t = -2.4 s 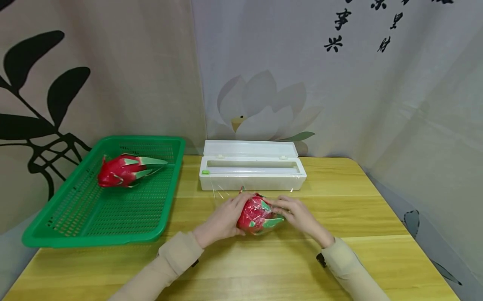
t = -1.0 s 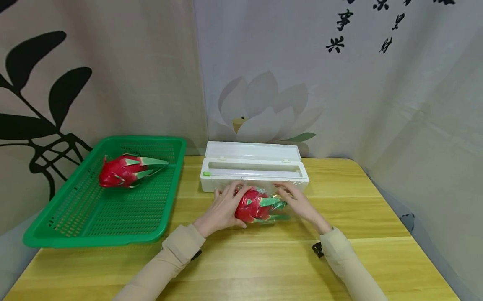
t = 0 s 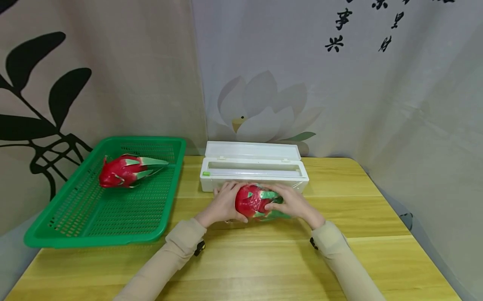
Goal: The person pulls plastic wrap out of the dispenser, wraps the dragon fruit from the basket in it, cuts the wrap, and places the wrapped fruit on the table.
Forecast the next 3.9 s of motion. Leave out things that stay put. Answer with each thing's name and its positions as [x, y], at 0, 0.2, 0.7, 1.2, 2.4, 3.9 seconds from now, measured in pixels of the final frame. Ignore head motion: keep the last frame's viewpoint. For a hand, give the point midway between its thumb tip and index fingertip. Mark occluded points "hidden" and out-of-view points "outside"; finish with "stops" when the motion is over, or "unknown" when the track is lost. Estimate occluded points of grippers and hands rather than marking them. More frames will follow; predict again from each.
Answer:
left hand: [245, 201] [245, 200] [243, 200] [235, 191] [207, 173] [207, 173]
right hand: [258, 197] [258, 196] [259, 196] [265, 193] [213, 173] [211, 175]

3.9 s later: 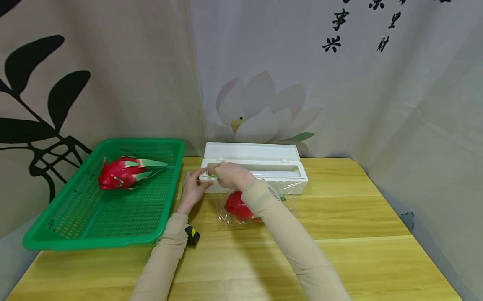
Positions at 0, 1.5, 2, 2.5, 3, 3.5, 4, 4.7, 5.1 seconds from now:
green slide cutter: [213, 176] [254, 176] [256, 176] [271, 176] [298, 176] stops
left hand: [205, 174] [205, 174] [206, 175] [205, 175] [206, 174] [206, 174] [205, 174] [211, 180] [216, 188]
right hand: [210, 176] [247, 178] [249, 178] [264, 178] [294, 178] [296, 176] [295, 178] [292, 180] [291, 186]

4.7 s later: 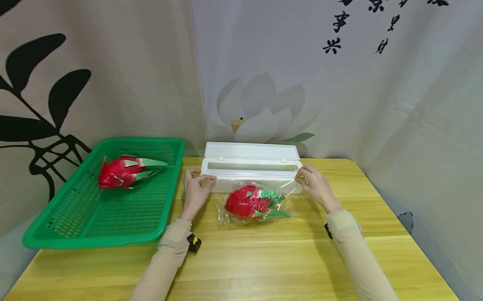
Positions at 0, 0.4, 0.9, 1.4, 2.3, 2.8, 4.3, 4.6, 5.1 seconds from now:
clear plastic wrap sheet: [253, 200] [254, 201] [255, 203] [254, 204] [255, 209] [256, 209] [253, 207] [251, 208] [249, 212]
left hand: [211, 180] [216, 187] [226, 201] [225, 204] [224, 199] [231, 206] [235, 206] [231, 201] [225, 199]
right hand: [291, 180] [291, 186] [283, 208] [278, 198] [278, 205] [281, 210] [263, 212] [262, 211] [265, 207]

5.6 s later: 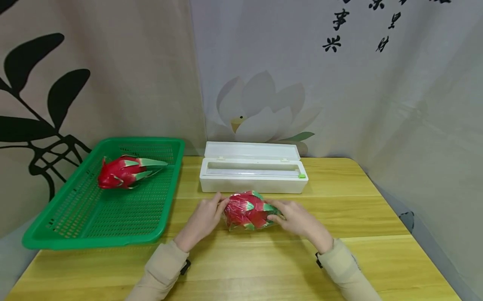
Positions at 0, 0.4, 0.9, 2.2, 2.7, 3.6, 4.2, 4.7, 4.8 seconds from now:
left hand: [225, 203] [231, 203] [241, 216] [237, 207] [233, 204] [235, 208] [235, 210] [230, 206] [228, 203]
right hand: [261, 209] [259, 209] [254, 212] [255, 209] [254, 207] [255, 211] [250, 214] [239, 218] [237, 219]

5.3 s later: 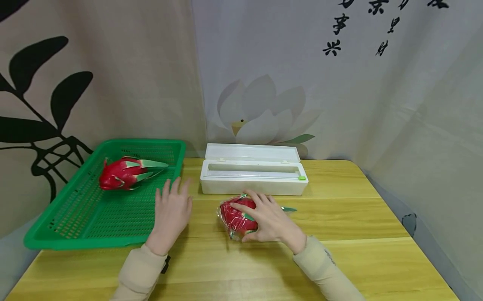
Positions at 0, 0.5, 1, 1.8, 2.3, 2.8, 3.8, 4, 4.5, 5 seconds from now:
red dragon fruit: [243, 217] [248, 213] [267, 206] [310, 203] [333, 199] [349, 196] [341, 209] [340, 209] [340, 209] [344, 207]
clear plastic wrap sheet: [243, 217] [248, 214] [267, 206] [310, 203] [333, 199] [349, 196] [341, 210] [340, 209] [340, 210] [345, 209]
left hand: [186, 188] [173, 191] [172, 191] [172, 192] [172, 192] [172, 191] [184, 189] [191, 189] [209, 179] [212, 168]
right hand: [232, 222] [236, 217] [255, 208] [298, 202] [322, 198] [339, 193] [332, 187] [326, 187] [318, 183] [289, 170]

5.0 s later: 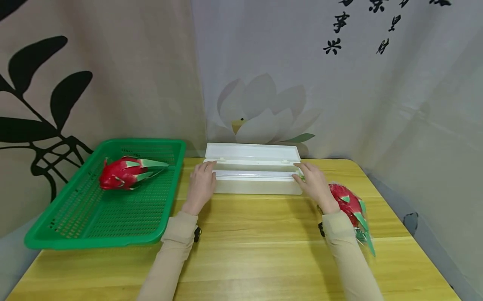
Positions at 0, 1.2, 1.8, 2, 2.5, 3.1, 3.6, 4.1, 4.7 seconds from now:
left hand: [212, 168] [212, 170] [212, 170] [213, 168] [213, 165] [213, 162] [214, 160] [214, 158] [215, 154]

